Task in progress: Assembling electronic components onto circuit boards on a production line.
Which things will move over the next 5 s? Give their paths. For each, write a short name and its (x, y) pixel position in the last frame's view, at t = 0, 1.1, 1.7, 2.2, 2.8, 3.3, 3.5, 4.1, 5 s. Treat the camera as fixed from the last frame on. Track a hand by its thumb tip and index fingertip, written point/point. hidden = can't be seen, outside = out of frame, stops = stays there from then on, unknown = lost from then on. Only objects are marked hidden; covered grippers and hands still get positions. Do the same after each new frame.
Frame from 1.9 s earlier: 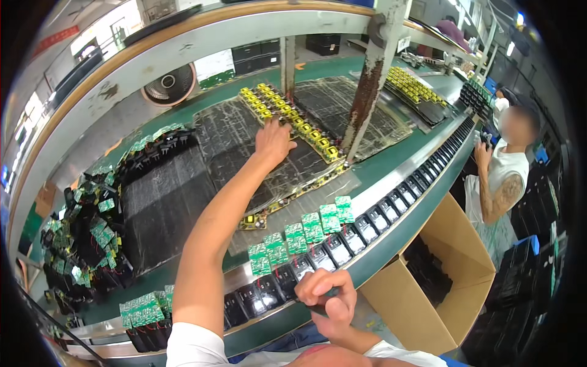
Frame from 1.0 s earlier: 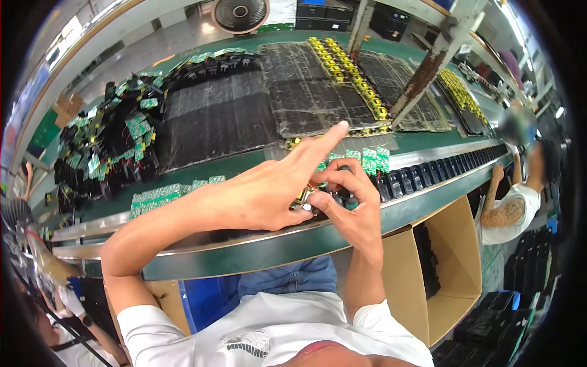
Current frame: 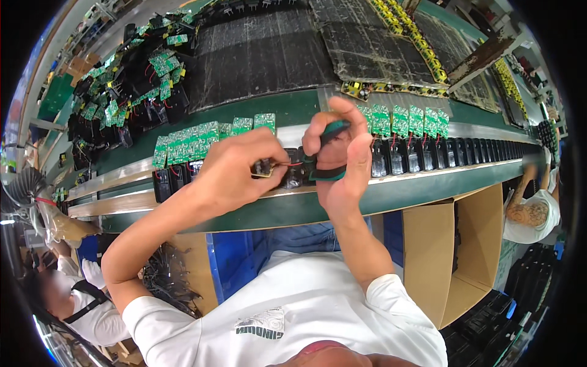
green-handled pliers: (326, 156) (313, 193) (298, 170) (319, 197) (320, 198) (313, 181) (311, 167) (310, 184) (439, 188)
left hand: (276, 167)/(280, 160) (270, 168)/(272, 163) (269, 169)/(271, 163) (270, 164)/(274, 160) (278, 158)/(278, 159) (280, 157)/(277, 158) (283, 156)/(280, 158) (286, 146)/(284, 142) (399, 39)/(401, 27)
right hand: (356, 139)/(326, 133) (338, 186)/(322, 190) (314, 156)/(307, 157) (349, 197)/(327, 188) (348, 199)/(328, 190) (341, 175)/(325, 170) (341, 144)/(326, 146) (320, 175)/(307, 175) (438, 198)/(451, 180)

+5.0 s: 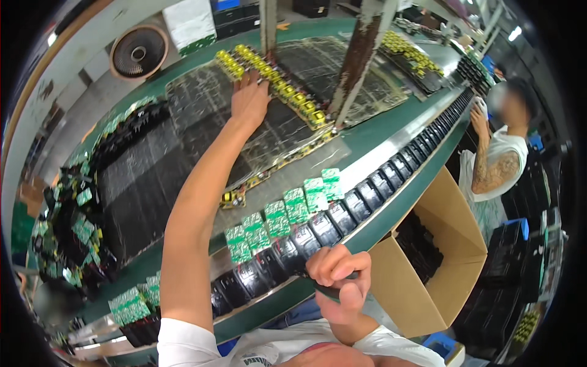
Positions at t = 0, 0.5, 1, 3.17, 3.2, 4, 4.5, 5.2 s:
green-handled pliers: (328, 288) (353, 227) (296, 270) (221, 306) (221, 305) (244, 332) (244, 332) (239, 327)
green circuit board with yellow transformer: (249, 80) (273, 160) (239, 295) hidden hidden hidden hidden hidden
left hand: (268, 96)/(266, 81) (281, 166)/(285, 116) (250, 287)/(260, 242) (207, 297)/(207, 290) (207, 297)/(206, 290) (208, 293)/(204, 294) (211, 287)/(208, 287) (212, 286)/(209, 286)
right hand: (334, 295)/(340, 276) (331, 218)/(346, 178) (259, 273)/(255, 267) (221, 288)/(219, 294) (219, 286)/(217, 292) (259, 336)/(250, 323) (256, 336)/(251, 323) (249, 320)/(244, 314)

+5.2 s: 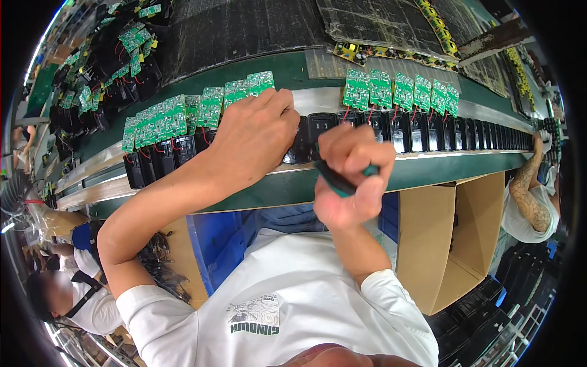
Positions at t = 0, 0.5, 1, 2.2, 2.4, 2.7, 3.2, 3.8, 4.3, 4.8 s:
green-handled pliers: (338, 179) (324, 151) (327, 165) (471, 180) (491, 171) (462, 134) (470, 157) (449, 164) (413, 140) (382, 167)
green circuit board with yellow transformer: hidden hidden hidden outside (406, 7) (441, 92) (392, 151) (384, 159) (335, 151) hidden
left hand: (289, 127)/(285, 126) (289, 128)/(284, 128) (286, 117)/(294, 92) (392, 1)/outside (408, 14)/outside (417, 101)/(471, 54) (370, 175)/(432, 92) (367, 174)/(414, 107) (365, 149)/(380, 139) (295, 137)/(307, 125)
right hand: (369, 170)/(351, 165) (337, 129)/(329, 131) (335, 158)/(329, 160) (488, 193)/(489, 182) (470, 163)/(502, 144) (431, 117)/(459, 82) (418, 152)/(434, 134) (392, 157)/(404, 148) (445, 141)/(399, 117) (416, 154)/(386, 147)

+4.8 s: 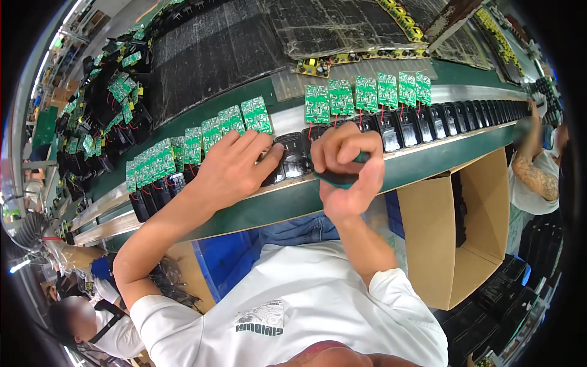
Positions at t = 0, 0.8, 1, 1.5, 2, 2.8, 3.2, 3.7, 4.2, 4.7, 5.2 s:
green-handled pliers: (341, 176) (327, 180) (328, 183) (327, 187) (312, 159) (333, 191) (334, 192) (331, 183) (333, 151) (332, 169) (303, 188)
left hand: (270, 160)/(278, 147) (273, 160)/(278, 149) (272, 160)/(275, 152) (272, 160)/(275, 153) (275, 160)/(276, 154) (278, 156)/(275, 154) (279, 147)/(277, 147) (283, 145)/(279, 143) (306, 133)/(302, 134) (320, 123)/(311, 92) (312, 219)/(302, 158)
right hand: (373, 157)/(345, 156) (348, 170)/(335, 177) (347, 168)/(335, 177) (342, 176)/(333, 183) (335, 138)/(327, 148) (363, 186)/(346, 184) (358, 188)/(343, 186) (353, 173)/(341, 169) (359, 111)/(352, 132) (359, 146)/(347, 154) (399, 246)/(323, 112)

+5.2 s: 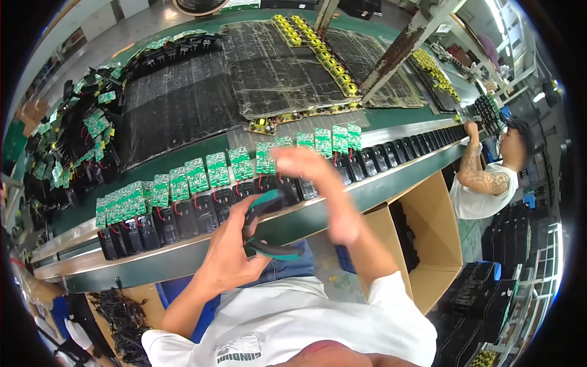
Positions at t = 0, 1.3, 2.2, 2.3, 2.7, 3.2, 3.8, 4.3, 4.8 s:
green-handled pliers: (260, 228) (271, 257) (122, 260) (120, 258) (186, 262) (226, 250) (237, 258) (430, 181) (429, 162)
bunch of black cases with green boards: (344, 153) (340, 158) (180, 196) (183, 193) (192, 196) stops
row of empty black plastic cases: (404, 150) (404, 150) (404, 150) (404, 150) (404, 150) (404, 150) (404, 150) (404, 150) (415, 159)
left hand: (269, 253)/(257, 202) (275, 245)/(262, 229) (132, 246)/(113, 248) (132, 246)/(113, 248) (196, 250)/(171, 241) (223, 245)/(212, 232) (256, 243)/(238, 222) (337, 196)/(334, 168) (346, 188)/(337, 152)
right hand: (344, 253)/(277, 162) (332, 161)/(328, 126) (176, 193)/(170, 161) (177, 194)/(174, 161) (176, 190)/(176, 155) (247, 226)/(246, 221) (268, 268)/(266, 222) (423, 169)/(432, 163) (444, 151)/(447, 143)

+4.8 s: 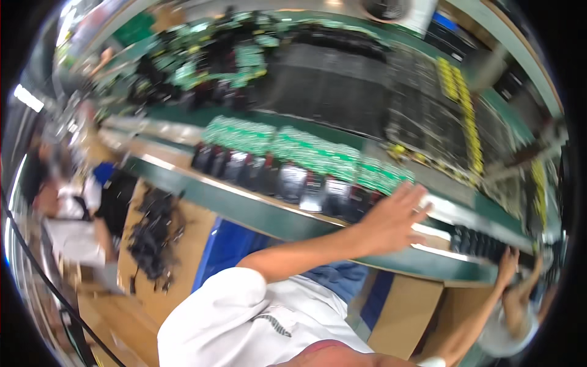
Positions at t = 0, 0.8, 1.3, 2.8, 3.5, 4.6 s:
green-handled pliers: (490, 253) (496, 236) (470, 235) (467, 247) (394, 200) (385, 241)
green circuit board with yellow transformer: (435, 85) (435, 85) (435, 85) (416, 208) (300, 188) hidden
row of empty black plastic cases: (479, 245) (453, 232) (414, 222) hidden (438, 221) (438, 221)
left hand: (420, 238)/(429, 202) (395, 216)/(413, 192) (367, 205)/(387, 180) (437, 232)/(475, 194) (343, 206)/(354, 199) (340, 202)/(347, 195)
right hand: (504, 251)/(510, 245) (491, 231)/(497, 228) (466, 226)/(475, 220) (445, 229)/(458, 214) (420, 191)/(394, 187) (401, 245)/(384, 238)

